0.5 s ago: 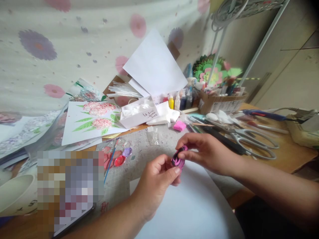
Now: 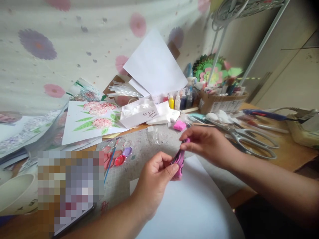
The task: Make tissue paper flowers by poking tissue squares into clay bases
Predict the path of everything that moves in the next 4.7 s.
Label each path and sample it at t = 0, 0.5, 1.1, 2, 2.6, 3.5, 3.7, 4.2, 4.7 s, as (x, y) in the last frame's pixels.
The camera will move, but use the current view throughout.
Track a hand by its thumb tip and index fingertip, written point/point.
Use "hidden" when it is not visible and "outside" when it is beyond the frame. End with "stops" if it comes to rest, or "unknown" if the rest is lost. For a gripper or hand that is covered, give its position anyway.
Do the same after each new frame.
large purple clay lump: (179, 162) (174, 156) (179, 157) (178, 162) (175, 157) (181, 156) (177, 160) (178, 161) (178, 157)
left hand: (178, 163)/(177, 166) (174, 158)/(175, 156) (179, 165)/(178, 163) (182, 170)/(173, 161) (174, 158)/(169, 156) (179, 164)/(179, 168) (173, 157)/(179, 164) (183, 168)/(182, 164) (174, 158)/(177, 160)
right hand: (178, 145)/(183, 143) (175, 178)/(175, 166) (184, 147)/(183, 145) (179, 158)/(177, 154) (180, 176)/(177, 169) (186, 139)/(186, 131) (184, 160)/(182, 160) (182, 159)/(176, 153) (183, 152)/(185, 149)

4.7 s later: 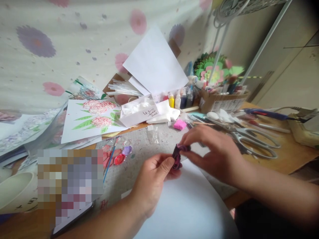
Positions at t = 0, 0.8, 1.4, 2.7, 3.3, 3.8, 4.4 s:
large purple clay lump: (177, 157) (183, 154) (179, 159) (181, 169) (179, 164) (175, 160) (171, 161)
white paper sheet: (180, 210) (180, 210) (180, 210) (191, 211) (188, 207) (185, 199) (185, 199)
left hand: (174, 157)/(177, 159) (181, 166)/(171, 158) (183, 165)/(172, 153) (181, 166)/(173, 155) (187, 173)/(182, 161) (174, 160)/(170, 158) (169, 156)/(169, 159)
right hand: (183, 151)/(185, 148) (189, 137)/(192, 135) (182, 174)/(176, 149) (197, 189)/(188, 163) (186, 157)/(180, 143) (177, 169)/(172, 164) (190, 124)/(189, 123)

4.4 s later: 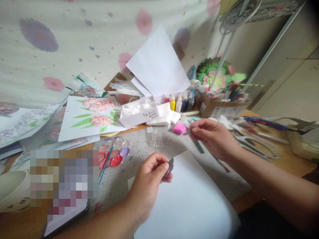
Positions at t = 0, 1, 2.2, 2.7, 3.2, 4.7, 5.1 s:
large purple clay lump: (169, 167) (163, 169) hidden hidden hidden hidden hidden
small purple clay lump: hidden hidden (160, 139) (166, 141) (164, 127) (139, 135) (141, 135)
clear plastic wrap: (155, 139) (155, 139) (155, 139) (155, 139) (160, 133) (140, 140) (141, 139)
left hand: (168, 162)/(168, 165) (157, 156)/(168, 163) (179, 179)/(179, 179) (173, 169)/(175, 169) (180, 180)/(182, 181) (178, 189)/(183, 185) (180, 190)/(184, 186)
right hand: (191, 131)/(189, 129) (160, 175)/(155, 164) (158, 139)/(157, 134) (170, 139)/(165, 138) (164, 124)/(165, 122) (137, 137)/(136, 133) (139, 137)/(138, 132)

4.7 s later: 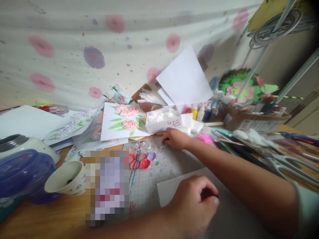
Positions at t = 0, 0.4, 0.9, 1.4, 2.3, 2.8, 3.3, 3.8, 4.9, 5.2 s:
small purple clay lump: (165, 141) (167, 140) (169, 140) (171, 142) (171, 150) stops
white paper sheet: (219, 214) (219, 214) (219, 214) (219, 214) (219, 214) (219, 214) (219, 214) (219, 214) outside outside
clear plastic wrap: (164, 145) (166, 144) (168, 142) (167, 146) (169, 150) stops
left hand: (214, 201)/(219, 198) (216, 203)/(220, 200) (214, 200)/(219, 197) (216, 203)/(221, 200) (210, 178)/(212, 182) (175, 161)/(194, 151) (183, 160)/(192, 152) unknown
right hand: (162, 142)/(161, 138) (164, 142)/(163, 138) (166, 140)/(165, 137) (168, 145)/(167, 141) (179, 134)/(177, 135) (172, 209)/(167, 155) outside/(162, 178) outside/(152, 209) (238, 183)/(231, 187) (246, 195)/(232, 178)

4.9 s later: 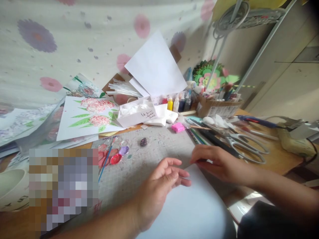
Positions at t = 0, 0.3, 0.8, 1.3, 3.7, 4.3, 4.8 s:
white paper sheet: (192, 209) (194, 210) (188, 202) (189, 186) (176, 200) stops
left hand: (177, 170)/(181, 166) (204, 234)/(204, 208) (200, 233)/(201, 231) (185, 208)/(188, 195) (184, 232)/(192, 219) (190, 233)/(190, 221) (192, 225)/(192, 216)
right hand: (196, 163)/(191, 167) (203, 171)/(195, 159) (195, 156)/(197, 159) (189, 143)/(187, 141) (193, 218)/(167, 180) (195, 209)/(173, 175) (193, 209)/(173, 191)

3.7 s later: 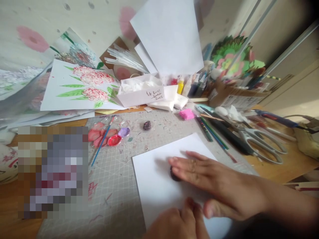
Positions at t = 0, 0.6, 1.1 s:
left hand: (187, 224)/(196, 212) (193, 225)/(193, 213) (201, 222)/(199, 210)
right hand: (204, 217)/(175, 170) (203, 204)/(180, 165) (201, 203)/(179, 182)

